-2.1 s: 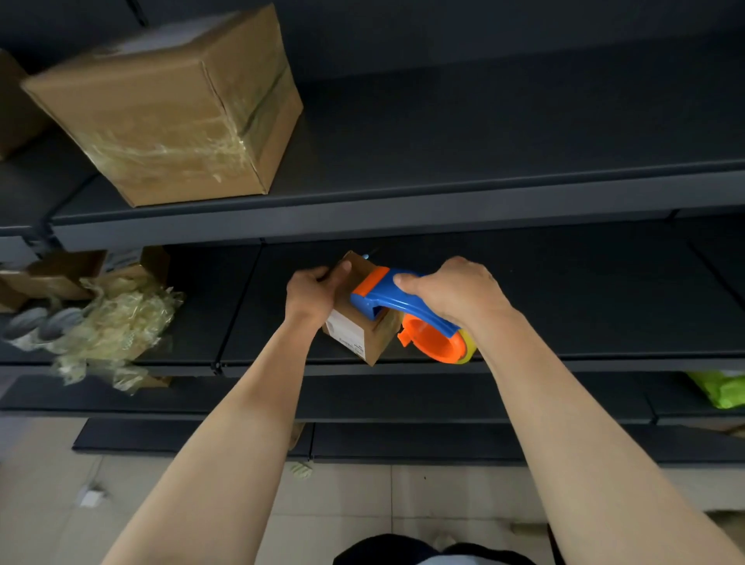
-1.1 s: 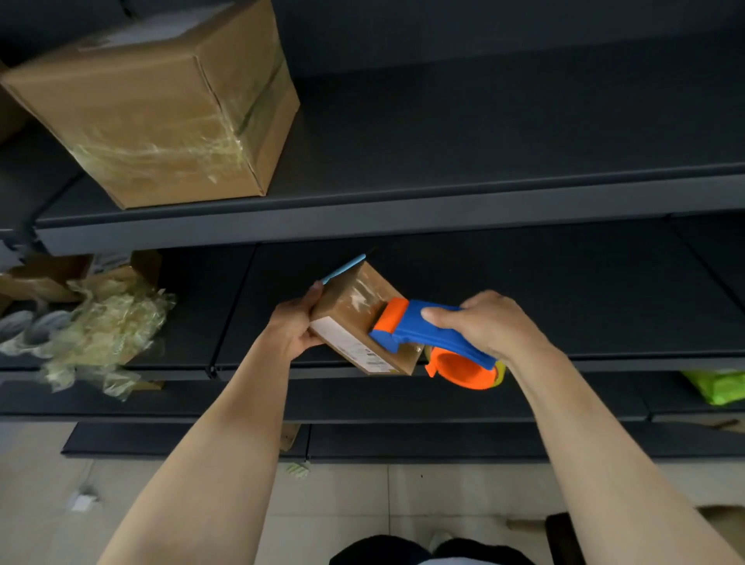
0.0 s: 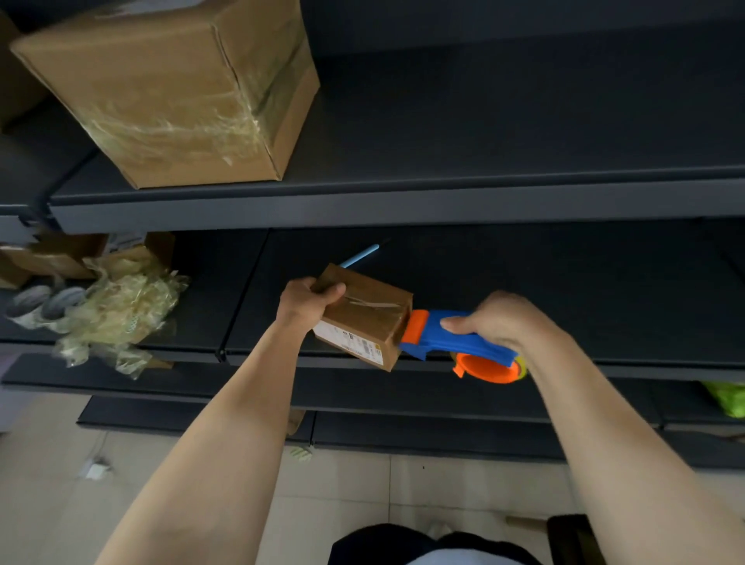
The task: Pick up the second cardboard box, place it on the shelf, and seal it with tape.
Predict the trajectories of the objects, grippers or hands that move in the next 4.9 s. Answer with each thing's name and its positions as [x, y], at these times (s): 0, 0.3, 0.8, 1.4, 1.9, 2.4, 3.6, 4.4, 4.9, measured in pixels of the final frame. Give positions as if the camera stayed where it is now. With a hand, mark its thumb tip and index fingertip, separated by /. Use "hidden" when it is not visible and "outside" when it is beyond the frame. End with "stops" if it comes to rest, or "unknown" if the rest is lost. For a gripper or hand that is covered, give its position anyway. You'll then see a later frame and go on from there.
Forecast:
small cardboard box with white label: [362, 317] [365, 317] [372, 319] [378, 318] [381, 319] [380, 318] [374, 305] [389, 297] [387, 314]
blue and orange tape dispenser: [466, 344] [467, 328] [480, 300] [480, 310] stops
left hand: [344, 284]/[333, 292] [346, 286]/[335, 294] [353, 285]/[340, 298] [360, 283]/[338, 293] [361, 281]/[343, 294] [327, 279]/[336, 302] [322, 275]/[341, 293] [393, 347]/[378, 321] [381, 369]/[364, 338]
right hand: [438, 320]/[478, 326] [435, 314]/[458, 307] [449, 301]/[476, 296] [413, 291]/[432, 289] [417, 289]/[418, 298] [437, 308]/[417, 307] [415, 308]/[403, 317] [397, 337]/[419, 295] [398, 355]/[423, 312]

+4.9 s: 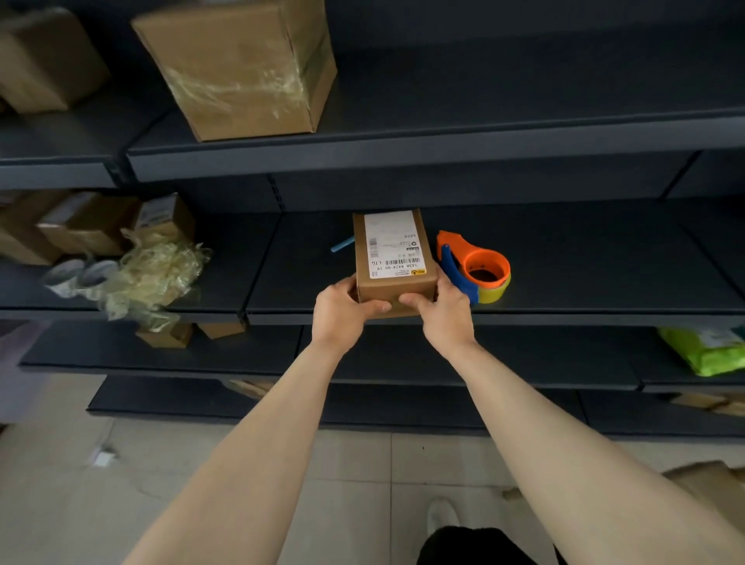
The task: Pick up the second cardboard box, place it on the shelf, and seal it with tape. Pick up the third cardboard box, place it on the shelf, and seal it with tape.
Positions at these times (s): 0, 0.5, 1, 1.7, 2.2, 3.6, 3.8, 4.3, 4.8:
small cardboard box with white label: [393, 260] [378, 301] [397, 149] [419, 32] [411, 38] hidden hidden hidden hidden
oblong cardboard box with bent flap: hidden outside outside outside outside outside outside outside [644, 547]
left hand: [389, 303]/[374, 281] [363, 358]/[342, 313] [374, 239]/[341, 176] [413, 70]/[393, 51] [404, 71]/[374, 55] outside outside outside/[740, 520] [672, 515]/[634, 468]
right hand: [403, 295]/[423, 261] [386, 347]/[426, 293] [407, 222]/[469, 134] [426, 44]/[445, 23] [416, 49]/[438, 28] outside outside outside outside

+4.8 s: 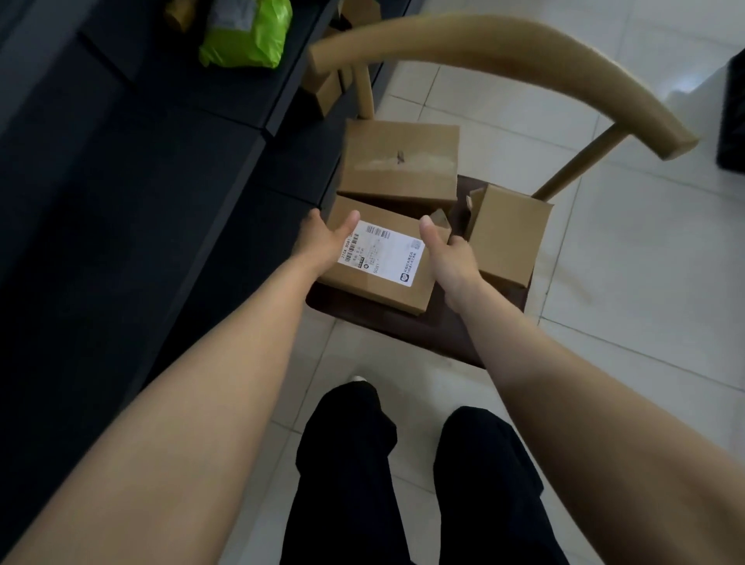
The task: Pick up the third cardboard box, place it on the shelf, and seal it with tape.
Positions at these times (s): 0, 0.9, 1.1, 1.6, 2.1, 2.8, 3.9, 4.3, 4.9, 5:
oblong cardboard box with bent flap: [378, 255] [331, 170] hidden hidden hidden hidden hidden outside hidden hidden
left hand: [358, 211]/[316, 208] [145, 101]/[201, 170] unknown
right hand: [421, 214]/[442, 237] [450, 49]/[456, 88] unknown

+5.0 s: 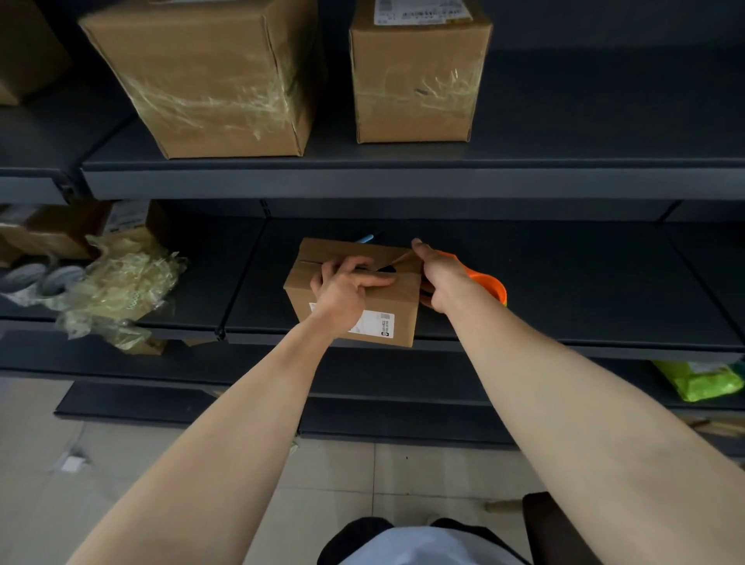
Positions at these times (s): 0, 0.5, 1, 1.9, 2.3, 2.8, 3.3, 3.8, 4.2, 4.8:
blue and orange tape dispenser: [484, 285] [484, 285] [484, 285] [473, 286] [468, 288] [466, 271] [470, 282] [461, 271] [493, 281] [490, 284]
left hand: [358, 280]/[395, 277] [360, 272]/[379, 258] [372, 271]/[383, 263] [391, 264]/[371, 267] [388, 266]/[381, 259] [414, 268]/[388, 266] [423, 232]/[425, 260] [413, 236]/[417, 250] [351, 231]/[360, 250] [365, 249]/[360, 255]
right hand: [407, 238]/[411, 262] [410, 262]/[415, 256] [408, 264]/[419, 247] [456, 268]/[455, 269] [460, 295]/[453, 272] [496, 281]/[483, 277] [507, 253]/[495, 277] [498, 238]/[494, 270] [519, 251]/[521, 269] [504, 242]/[512, 269]

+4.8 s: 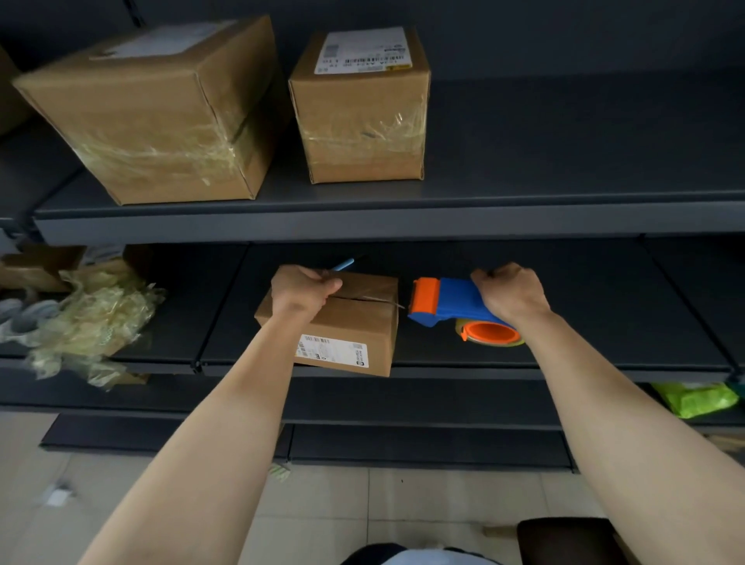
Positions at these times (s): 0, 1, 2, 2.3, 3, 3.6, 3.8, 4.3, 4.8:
blue and orange tape dispenser: [466, 310] [462, 319] [438, 330] [441, 341] [467, 345] [463, 342] [468, 345] [482, 343] [483, 337]
oblong cardboard box with bent flap: [333, 323] [330, 321] [330, 321] [329, 320] [329, 320] [362, 313] [388, 320] [385, 321] [380, 326]
left hand: [338, 279]/[332, 285] [398, 290]/[374, 292] [400, 309]/[361, 274] [398, 310]/[362, 274] [397, 319]/[398, 305] [360, 342]/[374, 308] [338, 329]/[363, 321] [362, 313]/[308, 296] [336, 294]/[325, 277]
right hand: [477, 269]/[486, 295] [478, 280]/[486, 307] [447, 302]/[450, 315] [442, 303]/[451, 329] [498, 308]/[496, 342] [500, 310]/[496, 342] [506, 312]/[502, 344] [525, 317]/[519, 345] [520, 301]/[515, 334]

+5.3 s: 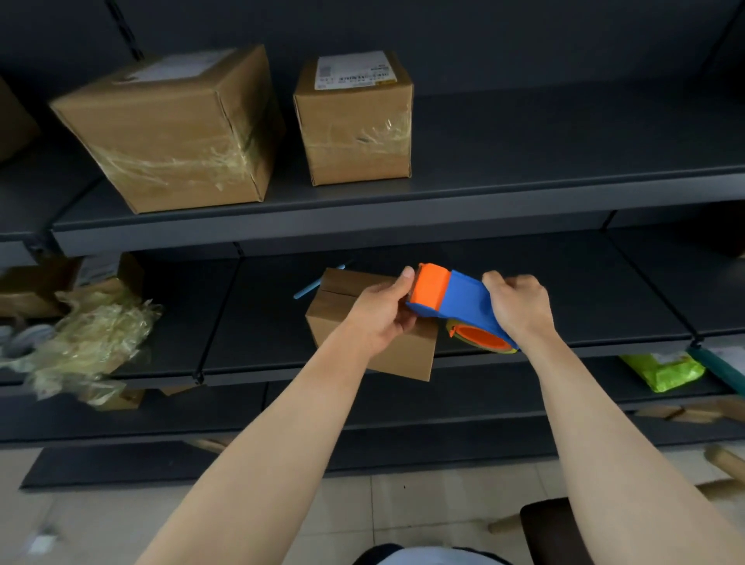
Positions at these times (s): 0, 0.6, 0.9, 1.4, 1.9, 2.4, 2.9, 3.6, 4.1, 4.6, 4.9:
blue and orange tape dispenser: [462, 306] [466, 299] [471, 294] [473, 297] [467, 301] [508, 310] [493, 304] [490, 307] [486, 314] [502, 330] [564, 362]
left hand: [412, 271]/[420, 289] [417, 270]/[421, 282] [434, 281]/[449, 297] [431, 292]/[441, 293] [381, 269]/[383, 274] [329, 273]/[325, 270] [323, 283]/[319, 283] [322, 276]/[318, 279] [354, 276]/[329, 255] [393, 289]/[358, 264] [395, 288]/[359, 263]
right hand: [488, 271]/[495, 300] [486, 260]/[493, 286] [489, 259]/[489, 287] [485, 257]/[490, 283] [454, 288]/[475, 305] [493, 291]/[513, 307] [480, 284]/[498, 296] [475, 282]/[493, 302] [470, 291]/[484, 306] [489, 306]/[507, 328] [546, 338]/[568, 359]

